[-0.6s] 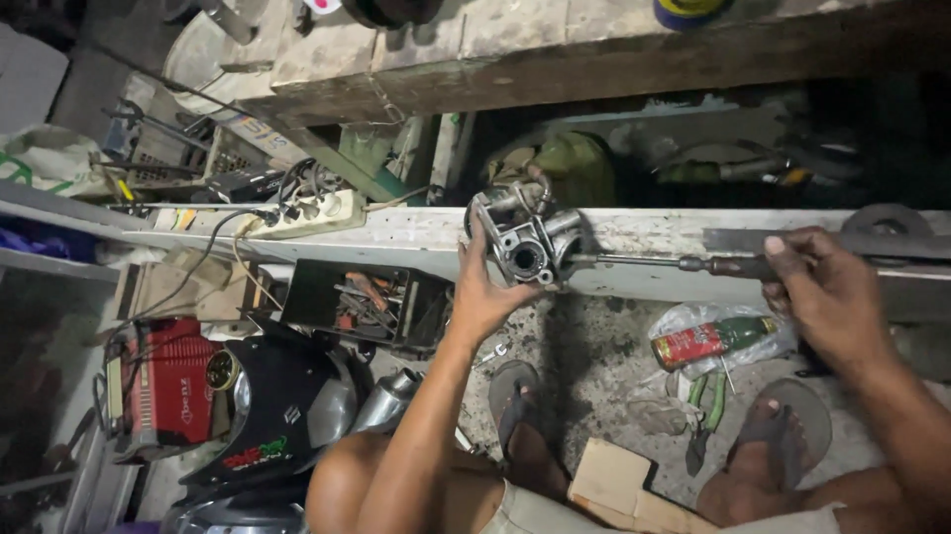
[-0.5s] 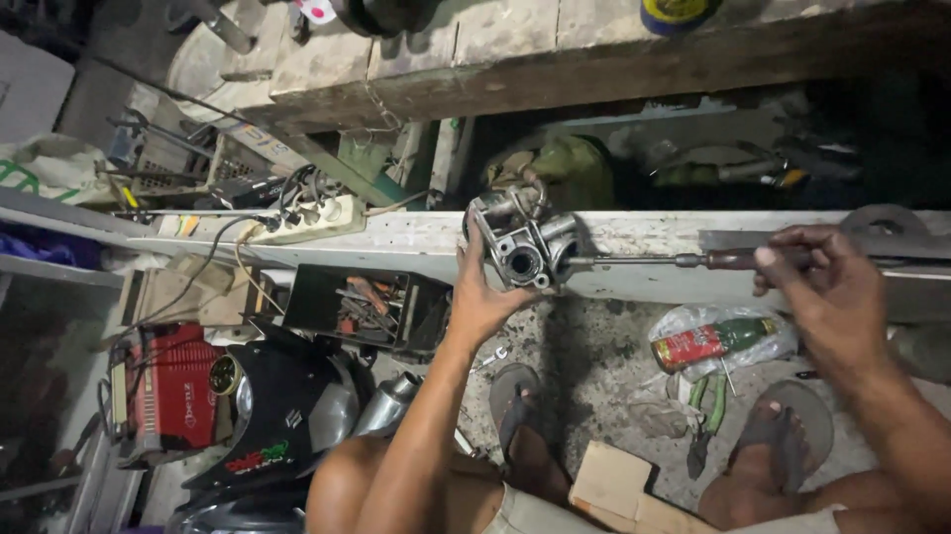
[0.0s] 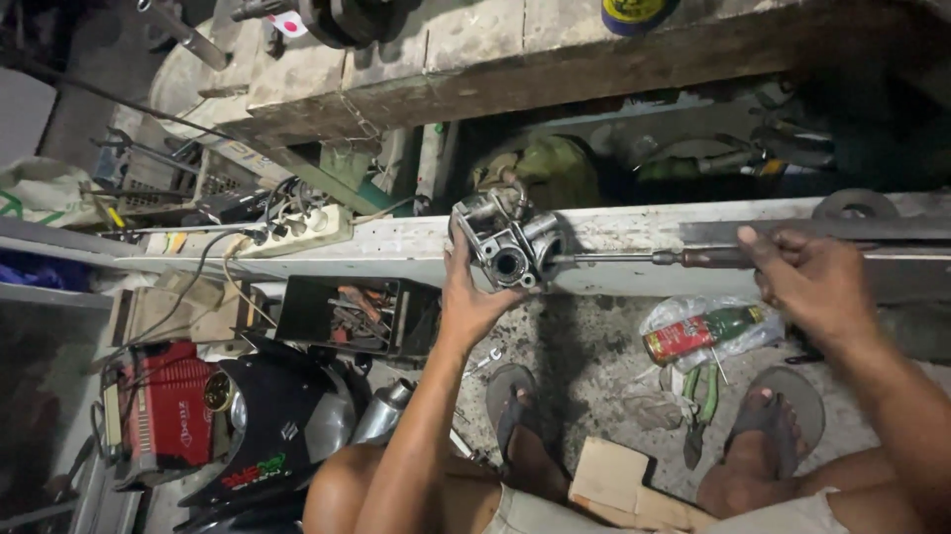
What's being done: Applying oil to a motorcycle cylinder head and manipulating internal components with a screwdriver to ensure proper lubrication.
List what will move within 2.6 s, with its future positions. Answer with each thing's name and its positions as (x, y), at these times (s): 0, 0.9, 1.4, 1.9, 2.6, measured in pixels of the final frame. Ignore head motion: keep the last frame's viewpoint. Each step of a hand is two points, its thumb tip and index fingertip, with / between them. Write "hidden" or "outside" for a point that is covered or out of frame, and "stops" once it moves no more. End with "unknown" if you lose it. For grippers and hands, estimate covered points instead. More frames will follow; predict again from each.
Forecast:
right hand: (745, 235)/(751, 280) (747, 257)/(751, 235) (753, 225)/(752, 235) (745, 239)/(749, 229) (744, 238)/(747, 265)

